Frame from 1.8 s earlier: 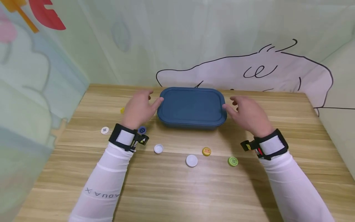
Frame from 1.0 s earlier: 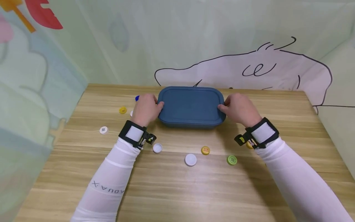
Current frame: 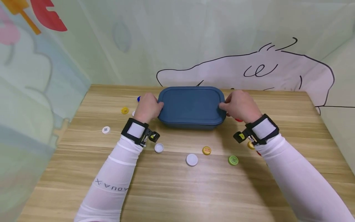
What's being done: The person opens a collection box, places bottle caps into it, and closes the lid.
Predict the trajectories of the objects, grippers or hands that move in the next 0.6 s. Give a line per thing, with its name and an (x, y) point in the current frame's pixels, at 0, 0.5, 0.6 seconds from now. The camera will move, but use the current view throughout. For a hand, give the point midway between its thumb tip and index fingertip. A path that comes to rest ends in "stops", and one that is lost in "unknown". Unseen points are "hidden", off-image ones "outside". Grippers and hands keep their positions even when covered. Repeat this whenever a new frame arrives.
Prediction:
dark blue box lid: (192, 105) (193, 99) (196, 97)
left hand: (163, 107) (165, 97) (167, 95)
right hand: (226, 107) (229, 99) (232, 96)

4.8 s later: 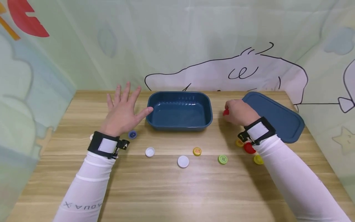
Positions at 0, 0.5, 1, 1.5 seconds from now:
pinkish-red bottle cap: (226, 113) (198, 100) (185, 112) (189, 114)
right hand: (229, 113) (200, 103) (189, 113) (194, 102)

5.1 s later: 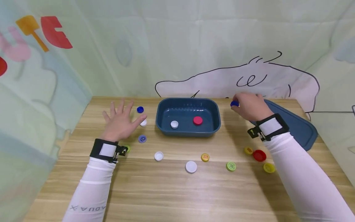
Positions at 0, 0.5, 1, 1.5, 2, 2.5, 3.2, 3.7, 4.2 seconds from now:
dark blue bottle cap: (235, 104) (195, 116) (188, 125) stops
small white bottle cap: (144, 123) (144, 123) (144, 123) (144, 123) (144, 123) (143, 118) (179, 114) (183, 117) (183, 117)
left hand: (144, 108) (140, 109) (139, 110) (144, 109) (151, 119) (150, 117) (185, 109) (162, 100) (121, 122)
right hand: (235, 106) (196, 117) (191, 118) (213, 101) (244, 111) (247, 120) (246, 120) unknown

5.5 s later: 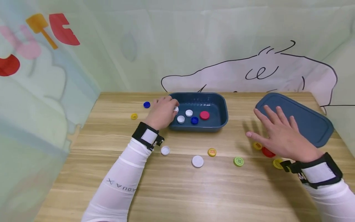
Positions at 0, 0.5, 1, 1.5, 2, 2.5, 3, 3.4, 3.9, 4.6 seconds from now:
orange-yellow bottle cap: (258, 146) (258, 146) (258, 146) (257, 144) (231, 111) (211, 116) (212, 123) stops
left hand: (182, 109) (176, 98) (144, 110) (138, 117) stops
right hand: (255, 122) (259, 125) (259, 142) (257, 144) (232, 116) (214, 117) (211, 115) (214, 105) (242, 115) unknown

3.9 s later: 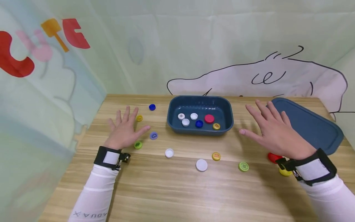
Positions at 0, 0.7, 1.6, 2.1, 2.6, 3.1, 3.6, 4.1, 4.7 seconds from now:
golden yellow bottle cap: (139, 118) (141, 117) (152, 107) (187, 105) (190, 112) (188, 110) stops
lime green bottle cap: (138, 145) (138, 145) (138, 145) (138, 145) (138, 145) (138, 144) (138, 144) (137, 144) (137, 137)
left hand: (147, 117) (146, 115) (158, 107) (193, 105) (195, 106) (180, 100) (154, 122) (145, 142) (144, 138)

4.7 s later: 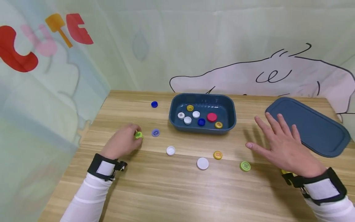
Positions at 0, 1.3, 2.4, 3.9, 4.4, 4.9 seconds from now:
lime green bottle cap: (139, 134) (198, 124) (202, 126) stops
light blue bottle cap with logo: (155, 133) (155, 133) (155, 133) (173, 114) (195, 116) (194, 120)
left hand: (146, 136) (201, 113) (163, 121) (179, 115) (200, 117) (204, 109)

